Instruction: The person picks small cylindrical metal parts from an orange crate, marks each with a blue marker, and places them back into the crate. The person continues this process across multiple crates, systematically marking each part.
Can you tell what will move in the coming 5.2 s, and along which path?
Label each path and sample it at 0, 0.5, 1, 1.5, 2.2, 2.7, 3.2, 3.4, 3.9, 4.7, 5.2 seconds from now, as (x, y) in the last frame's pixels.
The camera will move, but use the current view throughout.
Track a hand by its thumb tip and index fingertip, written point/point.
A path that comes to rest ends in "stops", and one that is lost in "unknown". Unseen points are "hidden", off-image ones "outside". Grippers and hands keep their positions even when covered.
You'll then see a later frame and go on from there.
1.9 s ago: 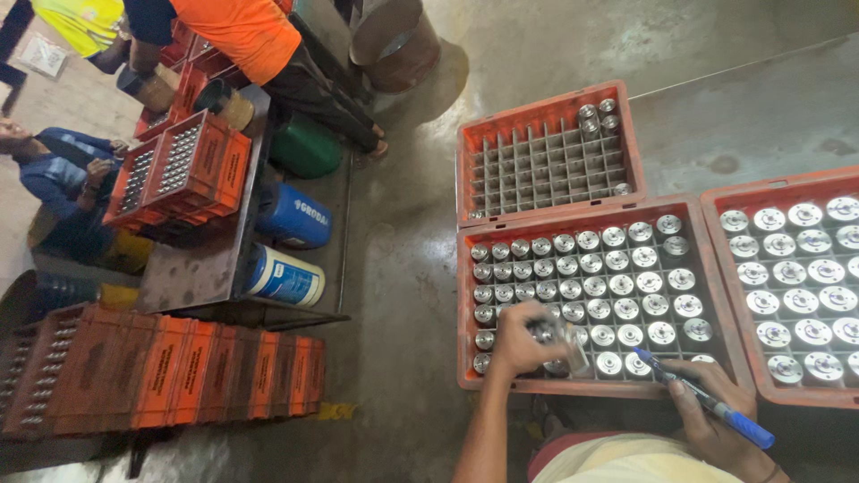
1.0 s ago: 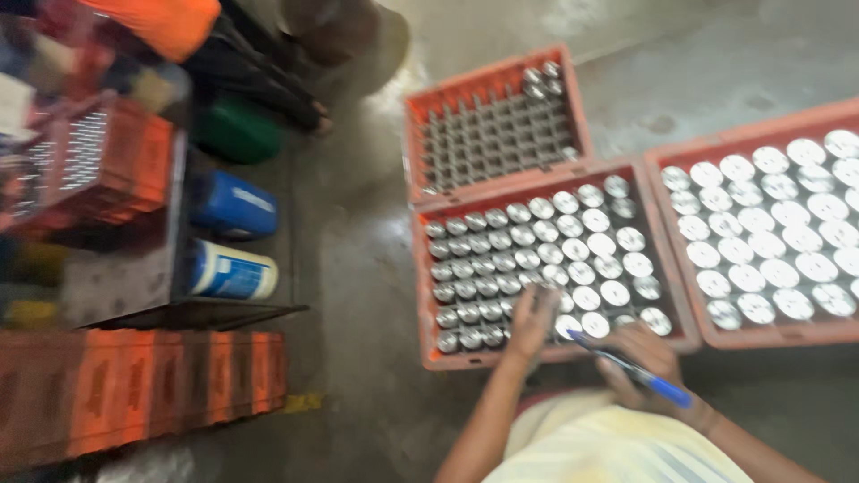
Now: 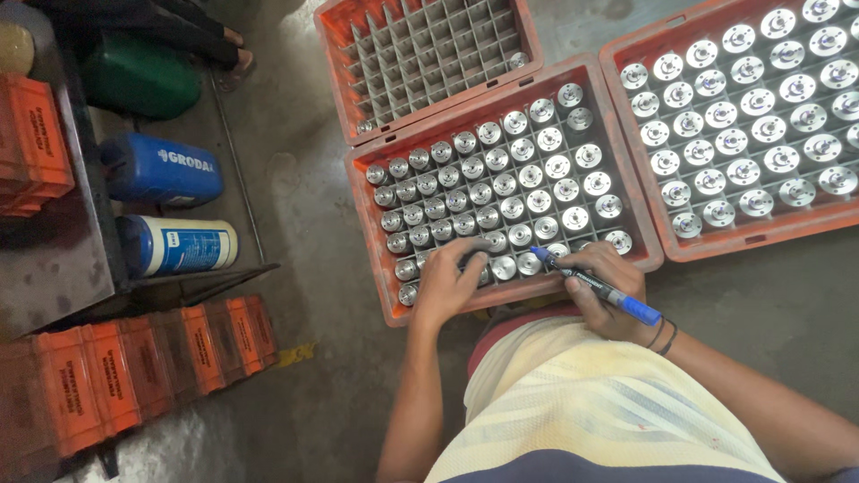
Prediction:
blue marker: (596, 284) (589, 290) (559, 301) (565, 291) (527, 315) (533, 307) (541, 298) (540, 296) (532, 313) (510, 330) (529, 304)
small metal cylinder: (476, 268) (460, 263) (482, 255) (474, 275) stops
small metal cylinder: hidden hidden hidden hidden (454, 264) (458, 269) (452, 285) stops
small metal cylinder: (433, 286) (433, 286) (433, 286) (433, 286) (433, 286) (433, 286) (433, 286) (433, 287) (399, 283) (435, 283) (436, 286)
left hand: (482, 255)/(485, 246) (459, 266)/(464, 239) (470, 235)/(484, 231) (459, 262)/(465, 257) (432, 240)/(457, 235) (449, 252)/(461, 239) (431, 273)/(424, 270) (447, 285)/(427, 263) (368, 267)/(394, 250) (419, 255)/(434, 258) (415, 296)/(404, 285)
right hand: (569, 278)/(566, 261) (558, 280)/(551, 264) (532, 298)/(522, 282) (541, 285)/(533, 270) (507, 315)/(496, 298) (510, 306)/(499, 291) (520, 292)/(513, 277) (518, 291)/(511, 277) (507, 309)/(500, 293) (488, 329)/(481, 319) (503, 303)/(497, 288)

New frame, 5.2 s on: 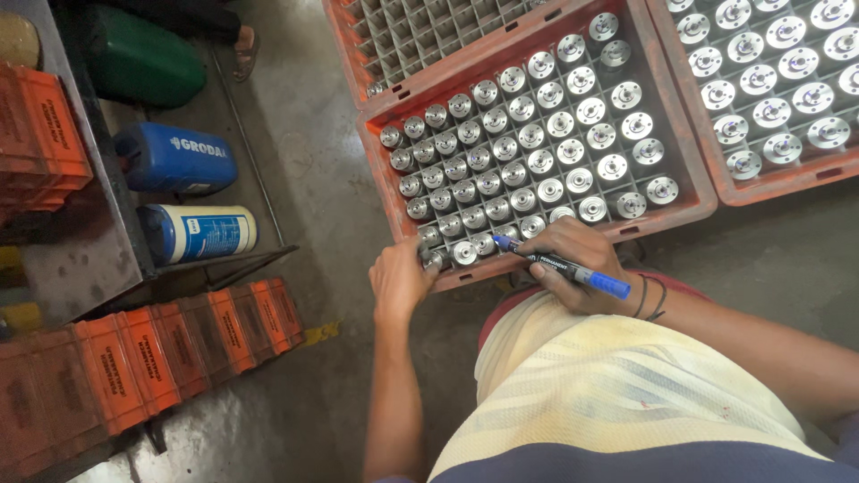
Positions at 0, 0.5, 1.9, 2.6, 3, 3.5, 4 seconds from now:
blue marker: (562, 266) (547, 280) (558, 267) (531, 287) (539, 277) (551, 258) (533, 268)
small metal cylinder: (436, 260) (409, 256) (436, 262) stops
small metal cylinder: hidden hidden (428, 236) (470, 226) (468, 232) (430, 234) hidden
small metal cylinder: hidden hidden hidden hidden hidden (451, 227) (464, 214)
left hand: (438, 266)/(426, 255) (378, 246)/(411, 233) (439, 225)/(411, 210) (447, 209)/(468, 198) (461, 213)/(466, 203) (447, 212)/(421, 192) (442, 189)/(472, 186)
right hand: (534, 266)/(527, 251) (523, 281)/(512, 262) (531, 266)/(522, 250) (511, 286)/(499, 270) (517, 279)/(508, 264) (526, 257)/(517, 242) (512, 272)/(503, 255)

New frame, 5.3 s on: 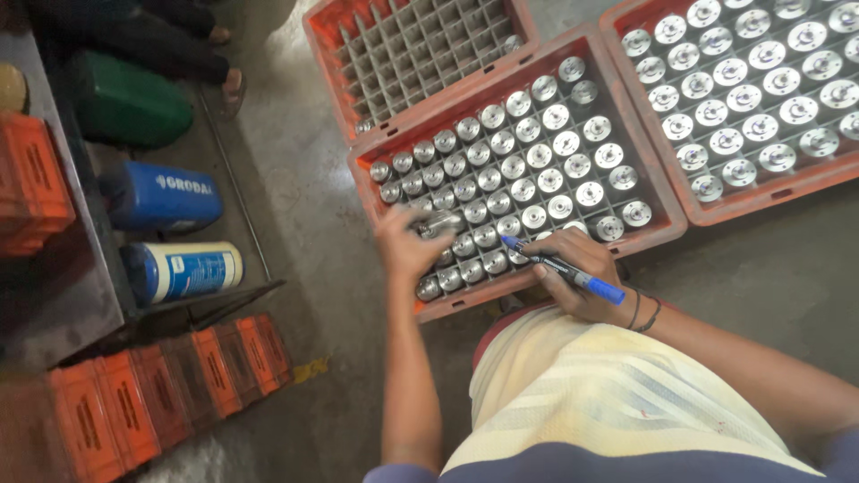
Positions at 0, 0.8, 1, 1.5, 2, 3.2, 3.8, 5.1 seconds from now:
blue marker: (564, 270) (544, 291) (556, 276) (576, 272) (565, 281) (568, 284) (570, 294) (588, 292)
small metal cylinder: (438, 224) (475, 237) (444, 228) hidden hidden hidden hidden hidden
small metal cylinder: hidden hidden hidden (454, 214) (491, 238) hidden hidden hidden
left hand: (453, 226)/(433, 209) (466, 222)/(475, 215) (454, 224)/(442, 217) (466, 218)/(453, 198) (471, 217)/(485, 212) (482, 198)/(508, 201) (501, 206)/(502, 203) (490, 198)/(522, 201)
right hand: (540, 266)/(532, 251) (523, 290)/(515, 271) (532, 273)/(525, 255) (550, 267)/(543, 250) (537, 280)/(532, 263) (545, 283)/(537, 265) (551, 294)/(544, 275) (564, 287)/(558, 269)

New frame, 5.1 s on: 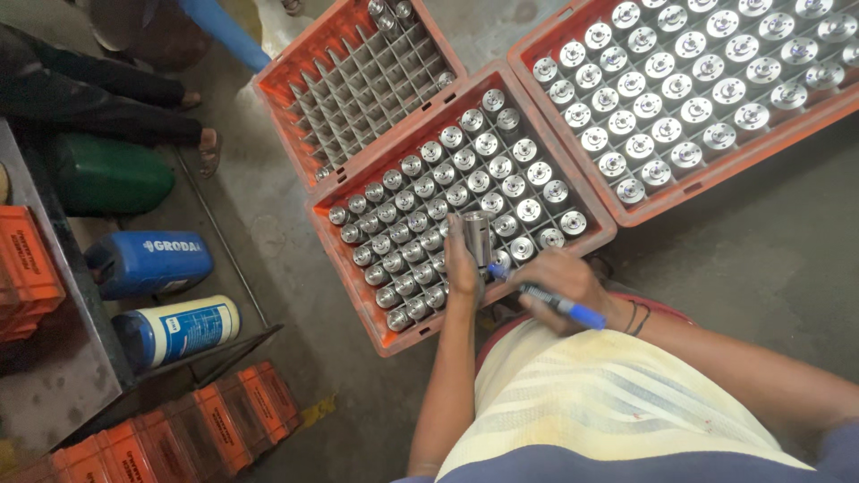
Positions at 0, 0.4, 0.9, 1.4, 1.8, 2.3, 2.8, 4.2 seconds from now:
blue marker: (548, 298) (547, 293) (574, 267) (591, 255) (564, 272) (578, 256) (602, 238) (552, 262)
small metal cylinder: (478, 240) (479, 242) (470, 217) hidden hidden hidden hidden hidden
small metal cylinder: hidden hidden hidden (468, 209) (489, 219) (497, 228) (477, 219) hidden
left hand: (451, 219)/(483, 217) (475, 217)/(478, 218) (485, 218)/(472, 208) (500, 214)/(471, 204) (470, 201)/(492, 196) (491, 211)/(494, 205) (489, 215)/(469, 203) (483, 195)/(480, 193)
right hand: (525, 296)/(516, 280) (527, 295)/(520, 279) (548, 263)/(544, 248) (566, 250)/(561, 235) (543, 271)/(537, 256) (554, 254)/(546, 240) (579, 240)/(569, 226) (533, 261)/(524, 246)

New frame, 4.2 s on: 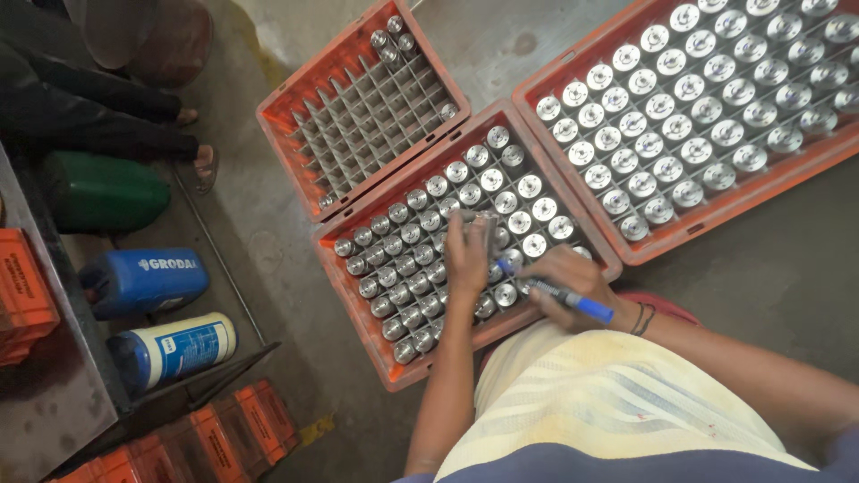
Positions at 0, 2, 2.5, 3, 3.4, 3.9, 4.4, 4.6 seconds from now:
blue marker: (556, 291) (605, 235) (605, 235) (606, 233) (612, 218) (594, 224) (565, 252) (567, 250)
small metal cylinder: hidden hidden hidden hidden (434, 227) (453, 200) (491, 229) (493, 227)
right hand: (536, 290)/(527, 275) (580, 233)/(573, 221) (578, 235)/(572, 222) (580, 231)/(575, 219) (584, 216)/(577, 203) (567, 228)/(557, 215) (544, 259)/(532, 244) (545, 257)/(534, 243)

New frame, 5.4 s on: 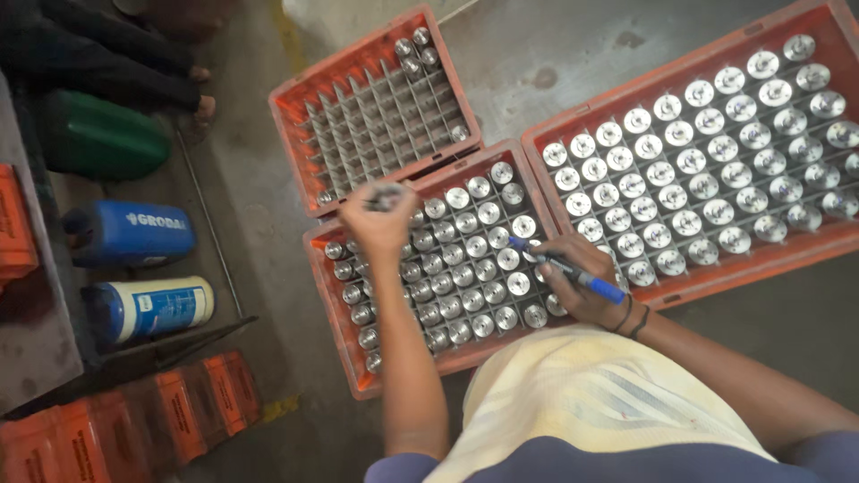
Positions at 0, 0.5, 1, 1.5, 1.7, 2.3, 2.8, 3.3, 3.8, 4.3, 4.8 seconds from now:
blue marker: (566, 270) (563, 272) (538, 292) (545, 289) (545, 288) (558, 274) (528, 301) (536, 293) (535, 287) (513, 313) (521, 306)
small metal cylinder: (456, 197) (455, 198) (468, 244) (477, 247) (457, 221) (457, 200) stops
small metal cylinder: (435, 208) (435, 208) (435, 208) (435, 208) (435, 208) (416, 215) (466, 246) (468, 254) (437, 209) stops
small metal cylinder: (412, 217) (412, 217) (412, 217) (412, 217) (412, 217) (412, 217) (412, 217) (412, 217) (411, 220) (415, 240) (455, 259)
left hand: (416, 188)/(412, 189) (468, 208)/(442, 194) (449, 224)/(470, 216) (472, 233)/(473, 222) (468, 218)/(460, 210) (414, 215)/(408, 205) (451, 229)/(459, 221) (461, 236)/(463, 230) (426, 227)/(404, 213) (395, 226)/(415, 217) (455, 241)/(453, 228)
right hand: (542, 265)/(537, 251) (542, 271)/(536, 255) (518, 292)/(511, 277) (521, 296)/(514, 279) (523, 292)/(515, 276) (531, 273)/(525, 259) (509, 299)/(499, 284) (509, 300)/(501, 285) (513, 289)/(504, 273) (496, 308)/(486, 292) (500, 308)/(490, 293)

